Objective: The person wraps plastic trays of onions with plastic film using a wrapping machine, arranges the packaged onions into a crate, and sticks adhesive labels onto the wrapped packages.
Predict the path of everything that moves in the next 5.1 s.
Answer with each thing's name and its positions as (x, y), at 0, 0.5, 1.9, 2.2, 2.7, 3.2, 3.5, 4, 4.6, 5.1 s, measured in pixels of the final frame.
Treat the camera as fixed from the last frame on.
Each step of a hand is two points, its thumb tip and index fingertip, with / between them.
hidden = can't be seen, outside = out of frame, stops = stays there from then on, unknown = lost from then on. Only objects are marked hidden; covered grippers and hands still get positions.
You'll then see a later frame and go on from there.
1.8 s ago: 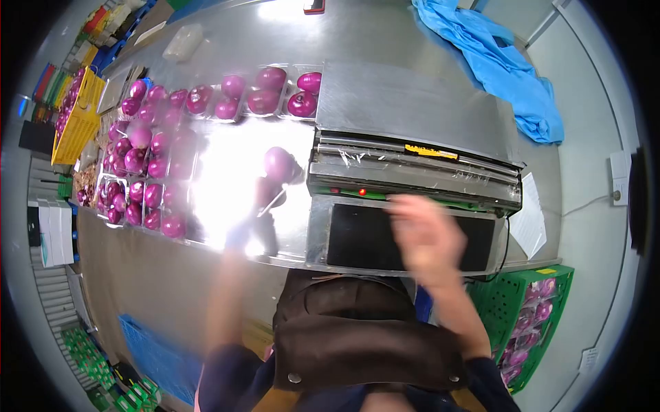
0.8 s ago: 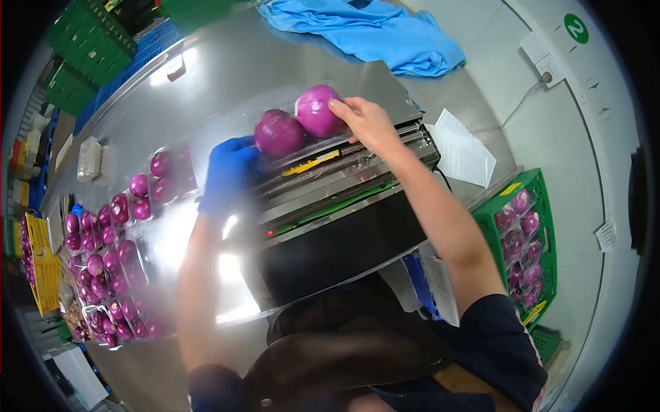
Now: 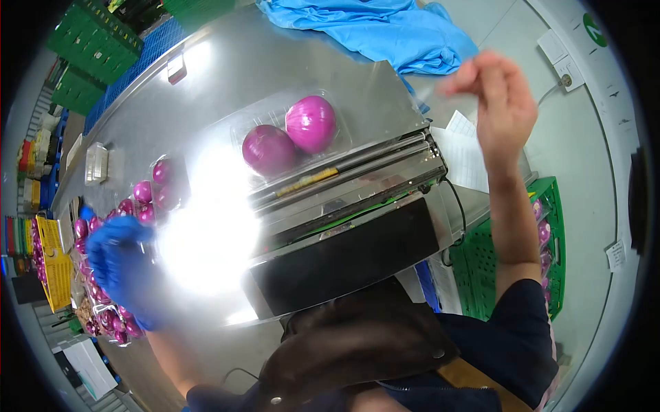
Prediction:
clear tray of two red onions: (290, 137) (292, 157) (352, 344) (387, 352) (508, 314) (533, 291) (519, 291) stops
clear tray of two red onions: (169, 185) (169, 185) (169, 185) (169, 185) (169, 185) (169, 185) (169, 185) (169, 185) (185, 267) (164, 283)
left hand: (111, 238)/(127, 225) (238, 171)/(240, 165) (314, 299)/(319, 299) (384, 321)/(389, 311) (455, 288)/(462, 298) (428, 280)/(429, 280) (383, 276)/(393, 271) (168, 221)/(177, 216) (189, 289)/(193, 288) (170, 312)/(168, 301)
right hand: (484, 72)/(469, 56) (328, 104)/(332, 120) (338, 326)/(331, 326) (387, 308)/(380, 304) (521, 296)/(506, 285) (542, 288)/(527, 296) (538, 284)/(531, 287) (549, 271)/(552, 270) (194, 295)/(186, 278) (169, 288)/(179, 248)

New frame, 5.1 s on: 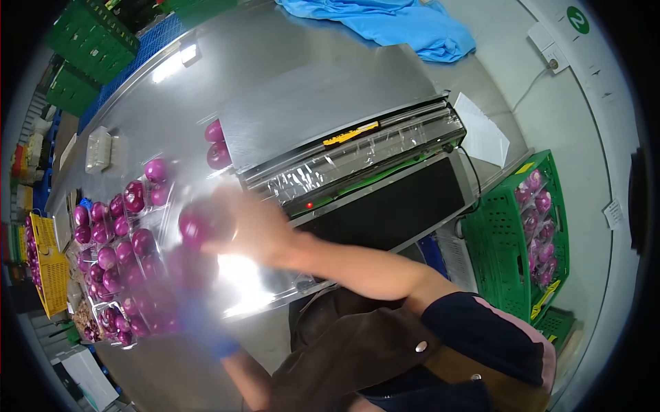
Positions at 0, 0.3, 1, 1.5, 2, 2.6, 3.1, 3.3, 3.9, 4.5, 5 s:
clear tray of two red onions: (200, 243) (323, 95) (362, 82) (359, 103) (384, 208) (381, 276) (372, 283) (397, 315) (463, 293) (538, 284) (532, 281)
left hand: (198, 288)/(196, 275) (280, 128)/(285, 121) (237, 218)/(245, 199) (283, 108)/(282, 117) (320, 213)/(315, 213) (303, 296)/(309, 306) (348, 269)/(347, 274) (367, 260)/(366, 263) (464, 255)/(468, 259) (548, 266)/(561, 253) (534, 273)/(538, 266)
right hand: (212, 243)/(225, 197) (341, 90)/(368, 80) (475, 112)/(465, 109) (377, 66)/(382, 88) (417, 170)/(415, 177) (448, 221)/(450, 232) (389, 268)/(386, 262) (396, 279)/(398, 287) (504, 268)/(481, 263) (555, 281)/(542, 293) (549, 279)/(532, 290)

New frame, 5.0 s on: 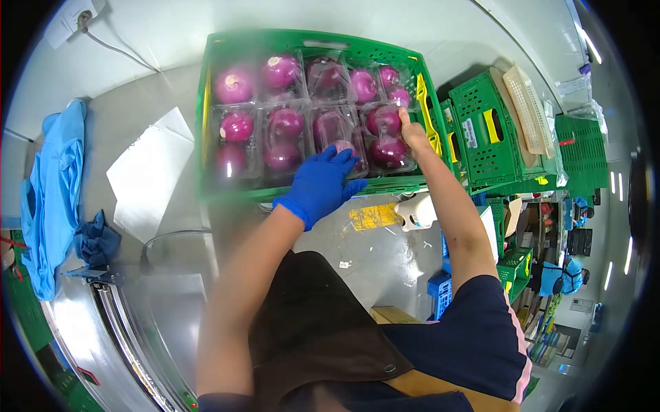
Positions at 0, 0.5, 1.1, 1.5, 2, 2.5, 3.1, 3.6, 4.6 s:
clear tray of two red onions: hidden hidden (157, 407) outside outside (116, 379) stops
left hand: (358, 184)/(355, 160) (320, 265)/(304, 221) (171, 409)/(172, 401) outside outside (133, 406)/(131, 401) outside outside outside
right hand: (402, 108)/(401, 133) (394, 105)/(393, 101) (134, 326)/(126, 321) outside outside (112, 390)/(100, 367) (121, 352)/(117, 357) (108, 351)/(111, 349) (91, 376)/(94, 373)

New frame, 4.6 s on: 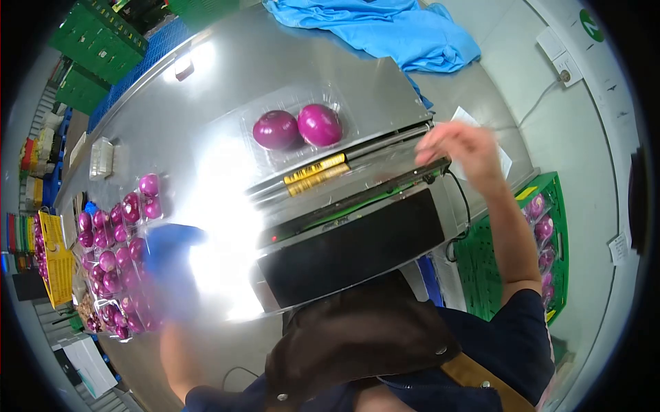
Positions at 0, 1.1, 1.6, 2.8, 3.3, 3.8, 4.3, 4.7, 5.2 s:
clear tray of two red onions: (298, 127) (338, 250) (344, 310) (468, 354) (538, 335) (537, 333) (531, 327) stops
white sheets of adhesive labels: (481, 144) (481, 144) (481, 144) (481, 144) (481, 144) (481, 144) (481, 144) (481, 144) (473, 158)
left hand: (174, 233)/(177, 230) (281, 248)/(280, 247) (297, 316)/(301, 312) (465, 344)/(470, 338) (521, 323)/(536, 324) (516, 328)/(531, 326) (516, 322)/(537, 318) (542, 287)/(543, 283) (468, 264)/(469, 260)
right hand: (442, 133)/(430, 132) (382, 210)/(385, 206) (394, 275)/(398, 284) (503, 343)/(494, 334) (549, 330)/(546, 337) (541, 329)/(545, 332) (528, 329)/(538, 327) (558, 225)/(559, 216) (497, 164)/(503, 161)

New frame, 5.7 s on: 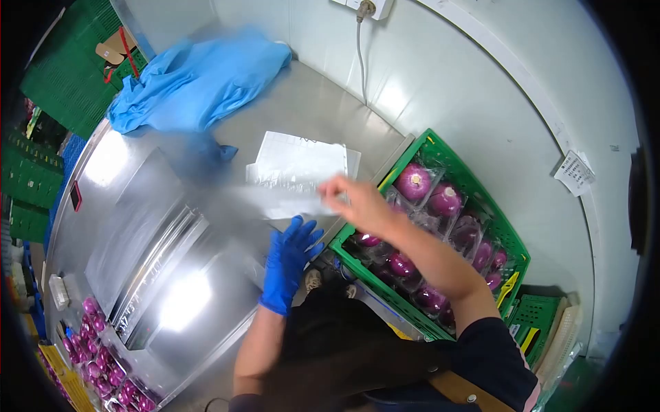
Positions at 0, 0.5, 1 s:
white sheets of adhesive labels: (280, 200) (307, 206) (361, 245)
left hand: (278, 231)/(305, 221) (290, 238)/(299, 226) (234, 294)/(270, 250)
right hand: (329, 202)/(331, 195) (359, 261)/(369, 233) (434, 248)/(454, 211)

